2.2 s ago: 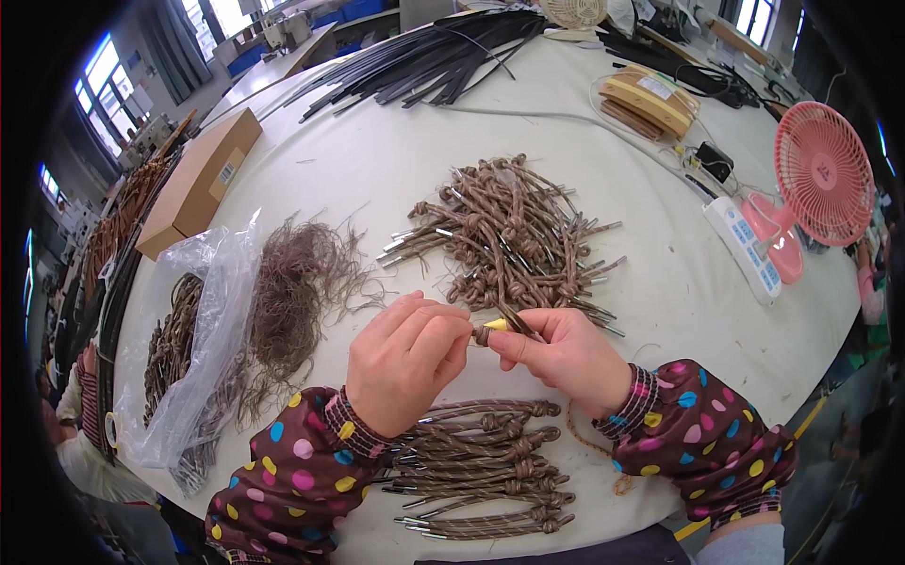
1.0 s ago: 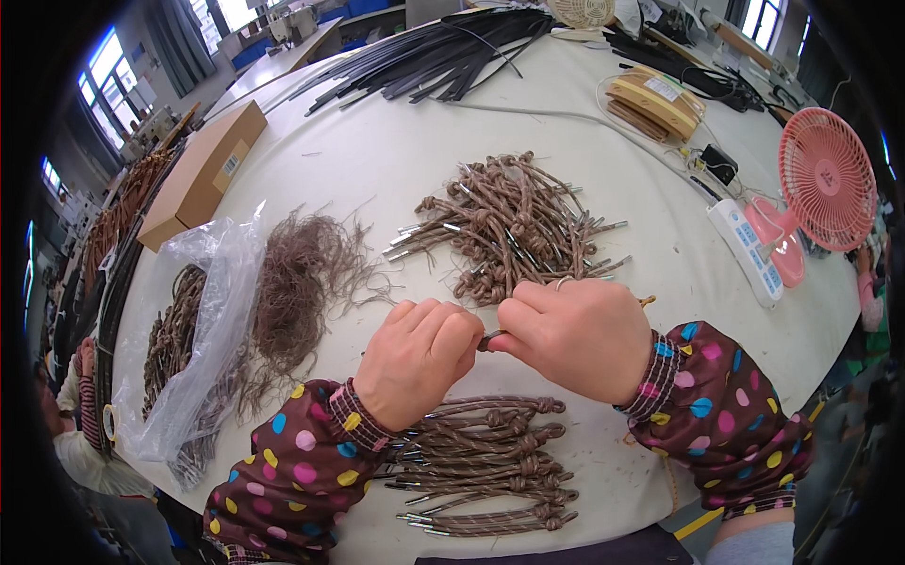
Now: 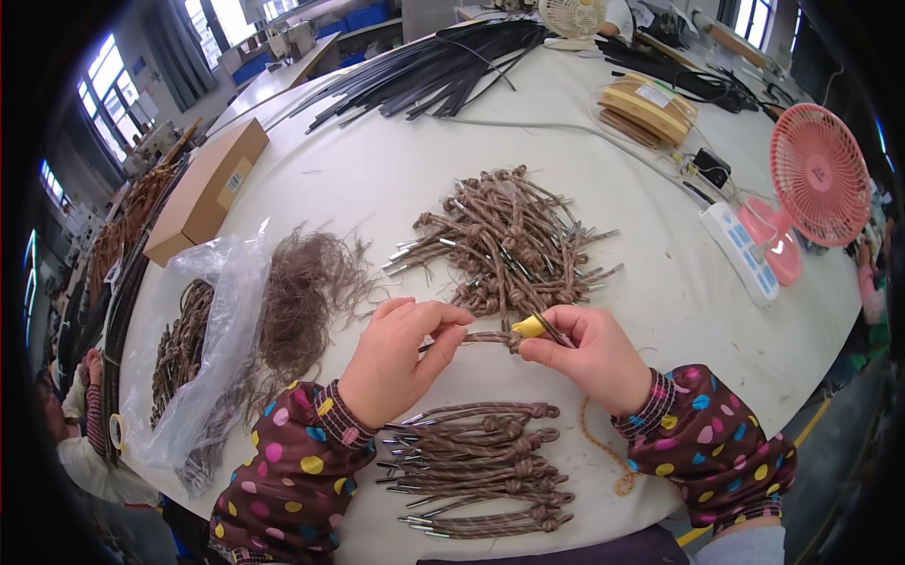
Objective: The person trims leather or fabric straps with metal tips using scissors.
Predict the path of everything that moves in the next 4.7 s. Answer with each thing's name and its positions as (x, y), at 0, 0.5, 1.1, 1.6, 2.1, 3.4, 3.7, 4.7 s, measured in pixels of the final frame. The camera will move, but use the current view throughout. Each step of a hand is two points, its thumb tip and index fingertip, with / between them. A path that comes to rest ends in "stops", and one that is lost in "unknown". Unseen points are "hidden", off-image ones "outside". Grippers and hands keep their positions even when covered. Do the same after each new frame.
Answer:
small metal thread snips: (553, 331) (564, 323) (549, 404) (549, 319) (572, 319) (557, 332) (564, 330) (511, 340)
brown knotted cord with metal tips: (478, 338) (472, 322) (482, 409) stops
brown knotted cord with metal tips: hidden hidden (475, 279) (505, 337) (554, 346) (525, 345) (524, 344) (535, 360)
left hand: (457, 341)/(463, 315) (440, 332)/(446, 315) (498, 282)/(470, 276) (514, 345)/(496, 353) (471, 312)/(491, 306) (480, 339)/(490, 327) (475, 333)/(483, 324) (485, 344)/(490, 334)
right hand: (521, 346)/(521, 341) (531, 337)/(529, 326) (526, 432)/(530, 406) (520, 333)/(519, 310) (543, 326)/(543, 329) (524, 348)/(547, 336) (522, 344)/(540, 344) (518, 343)/(542, 319)

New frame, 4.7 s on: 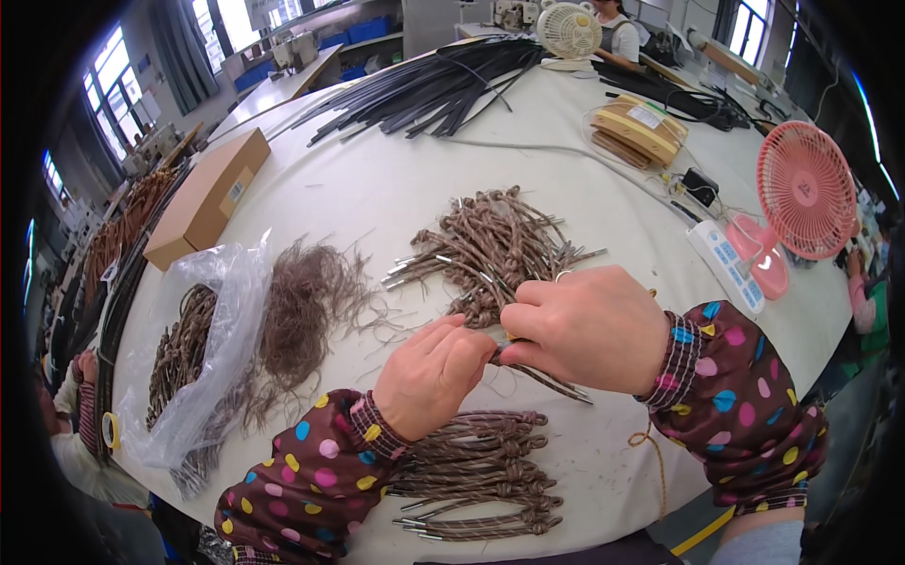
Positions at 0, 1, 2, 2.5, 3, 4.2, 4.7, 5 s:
small metal thread snips: (503, 350) (534, 343) (523, 348) (532, 345) (499, 334) (522, 330) (530, 332) (534, 335)
brown knotted cord with metal tips: (526, 370) (520, 352) (523, 363) (517, 364) (520, 371) (491, 336) stops
left hand: (479, 355)/(484, 345) (480, 339)/(465, 304) (466, 335)/(471, 329) (463, 332)/(465, 325) (466, 341)/(469, 334) (471, 322)/(476, 310) (467, 338)/(465, 330) (469, 345)/(469, 340)
right hand: (510, 354)/(532, 331) (507, 354)/(515, 336) (507, 358)/(517, 358) (512, 344)/(517, 331) (503, 343)/(526, 323) (482, 345)/(497, 291) (501, 340)/(500, 323) (507, 347)/(506, 332)

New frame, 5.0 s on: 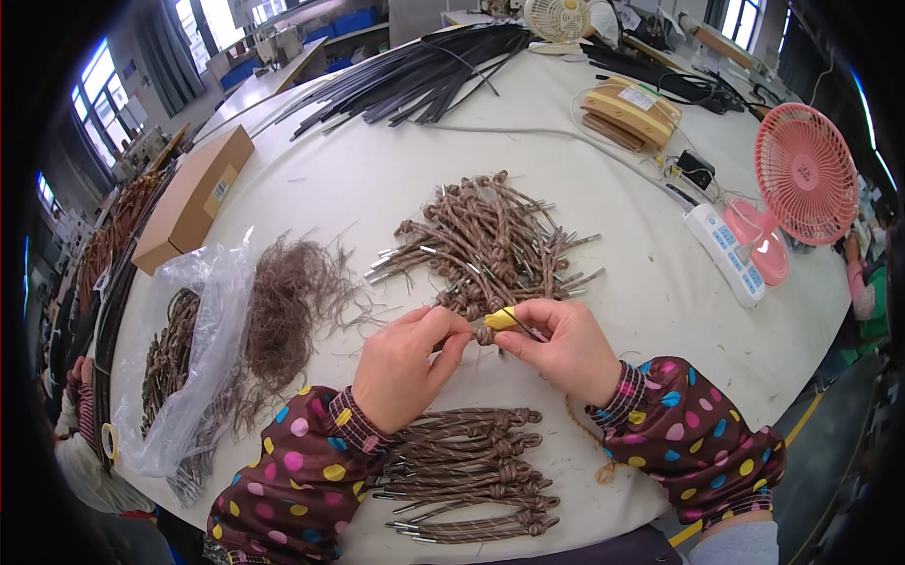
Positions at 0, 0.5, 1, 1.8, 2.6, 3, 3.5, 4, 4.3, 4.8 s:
small metal thread snips: (526, 328) (510, 335) (487, 344) (513, 338) (519, 328) (513, 324) (485, 334) (484, 343) (507, 337) (515, 323)
left hand: (457, 341)/(457, 335) (457, 341)/(455, 333) (464, 347)/(462, 343) (469, 348)/(476, 314) (455, 334)/(461, 327) (453, 336)/(455, 328) (455, 342)/(458, 336) (456, 346)/(462, 336) (456, 340)/(458, 330) (423, 305)/(424, 286)
right hand: (498, 341)/(497, 326) (496, 349)/(520, 326) (495, 351)/(511, 335) (496, 350)/(502, 323) (487, 343)/(489, 341) (496, 339)/(524, 313) (495, 347)/(518, 331) (502, 353)/(519, 335) (488, 357)/(494, 312) (495, 348)/(498, 315)

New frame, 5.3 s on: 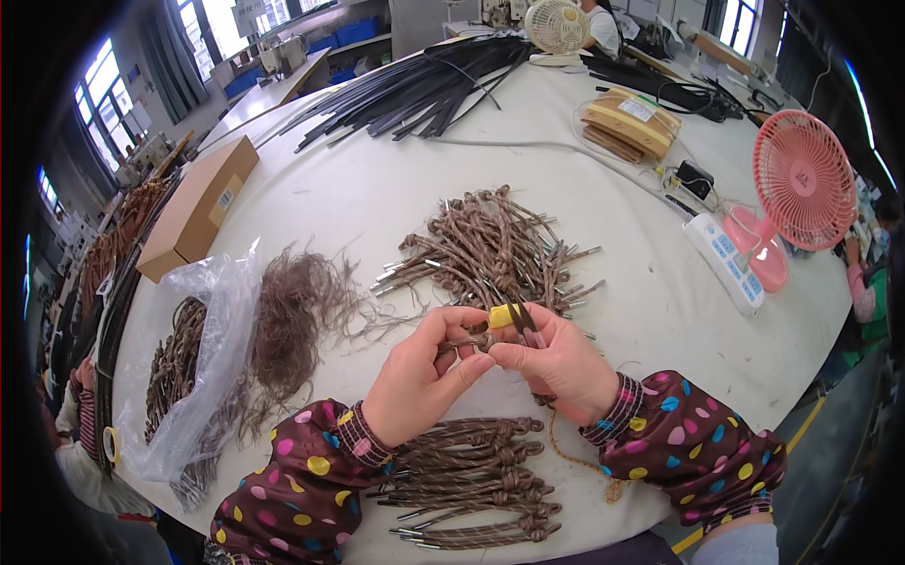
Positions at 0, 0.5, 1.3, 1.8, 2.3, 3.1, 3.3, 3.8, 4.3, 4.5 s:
small metal thread snips: (525, 325) (523, 326) (504, 351) (503, 354) (501, 356) (529, 344) (527, 334) (519, 344) (532, 336) (520, 345)
brown knotted cord with metal tips: (467, 342) (465, 349) (470, 355) (471, 359) (469, 360) (470, 354) (468, 351) (487, 345) (478, 340) (469, 347)
left hand: (479, 356)/(480, 331) (484, 366)/(489, 335) (480, 372)/(484, 343) (479, 374)/(485, 346) (479, 375)/(487, 347) (482, 371)/(486, 344) (479, 369)/(486, 338) (470, 352)/(470, 342) (456, 338)/(456, 320) (464, 357)/(467, 341)
right hand: (490, 353)/(489, 326) (492, 357)/(492, 335) (507, 367)/(531, 349) (509, 367)/(533, 351) (512, 370)/(535, 356) (511, 358)/(530, 346) (496, 347)/(506, 327) (487, 363)/(507, 340) (496, 351)/(500, 334) (498, 354)/(511, 328)

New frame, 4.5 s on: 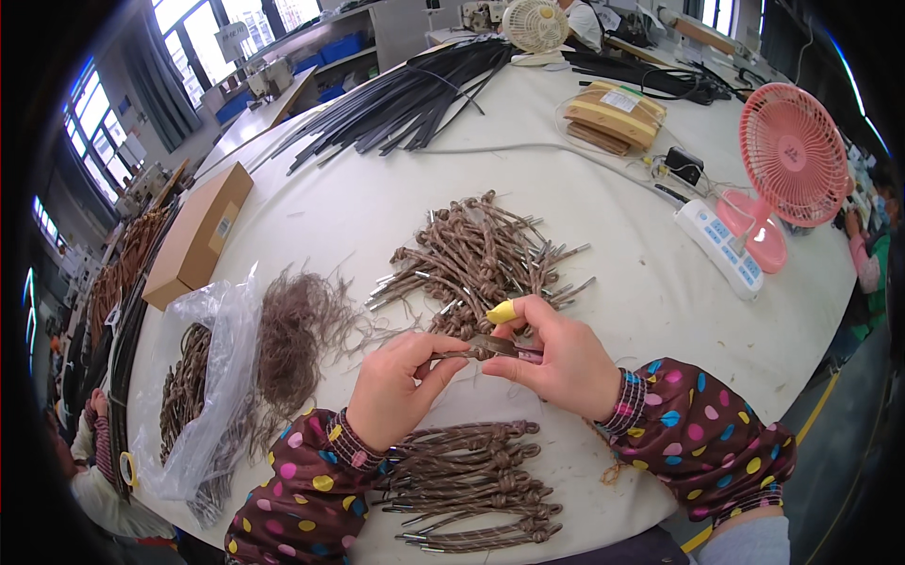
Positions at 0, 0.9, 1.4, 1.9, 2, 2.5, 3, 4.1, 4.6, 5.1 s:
small metal thread snips: (509, 349) (504, 363) (519, 344) (544, 421) (541, 395) (540, 323) (506, 363) (509, 359) (513, 352) (514, 343)
brown knotted cord with metal tips: (461, 355) (478, 361) (451, 357) (465, 435) (463, 432) hidden hidden hidden hidden hidden
brown knotted cord with metal tips: hidden hidden hidden hidden hidden (394, 303) (456, 349) (471, 344) (478, 337) (479, 335)
left hand: (456, 365)/(457, 349) (457, 368)/(465, 356) (450, 366)/(457, 352) (441, 344)/(444, 314) (466, 348)/(471, 315) (404, 322)/(400, 296) (447, 368)/(446, 321) (443, 364)/(434, 316) (398, 321)/(412, 325) (408, 330)/(411, 334)
right hand: (487, 360)/(499, 334) (507, 373)/(527, 356) (494, 361)/(499, 345) (522, 455)/(523, 424) (522, 424)/(526, 398) (512, 337)/(509, 308) (506, 366)/(498, 347) (508, 365)/(501, 345) (512, 357)/(506, 336) (509, 357)/(508, 333)

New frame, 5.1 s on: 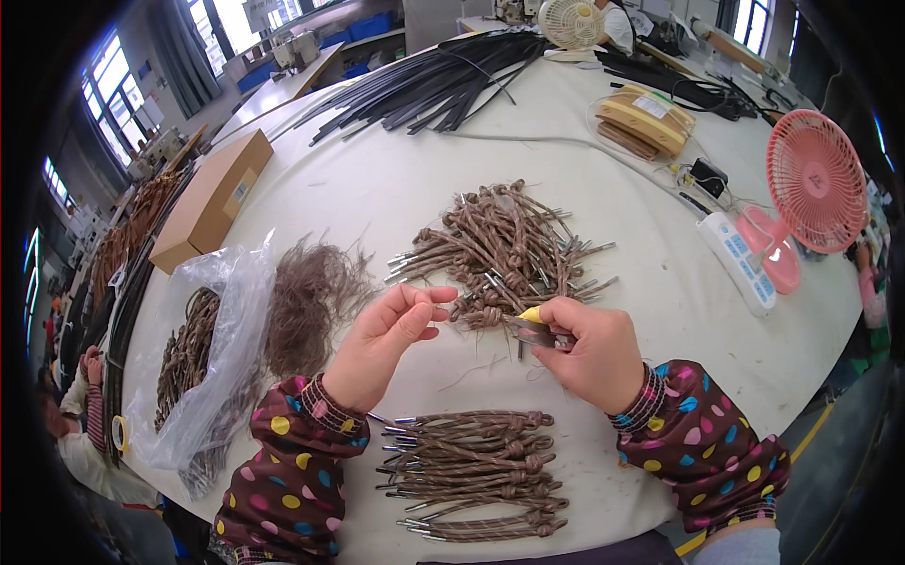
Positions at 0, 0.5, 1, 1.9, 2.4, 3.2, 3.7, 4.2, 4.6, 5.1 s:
small metal thread snips: (537, 333) (526, 344) (524, 348) (480, 326) (494, 320) (525, 328) (516, 337) (479, 324) (472, 336) (500, 347)
brown knotted cord with metal tips: (503, 322) (497, 327) (503, 341) (472, 333) (509, 345) (517, 338) (513, 364) (500, 358) (494, 364) (476, 363)
left hand: (431, 310)/(434, 315) (472, 347)/(452, 298) (443, 324)/(455, 317) (452, 336)/(459, 323) (441, 325)/(439, 314) (447, 327)/(449, 308) (445, 326)/(445, 318) (453, 330)/(448, 320) (448, 341)/(455, 327) (422, 312)/(419, 304)
right hand: (531, 347)/(533, 322) (525, 349)/(524, 331) (508, 355)/(513, 346) (488, 338)/(515, 323) (490, 342)/(509, 313) (499, 338)/(503, 336) (487, 347)/(488, 338) (480, 338)/(508, 315) (487, 340)/(500, 321) (469, 372)/(469, 315)

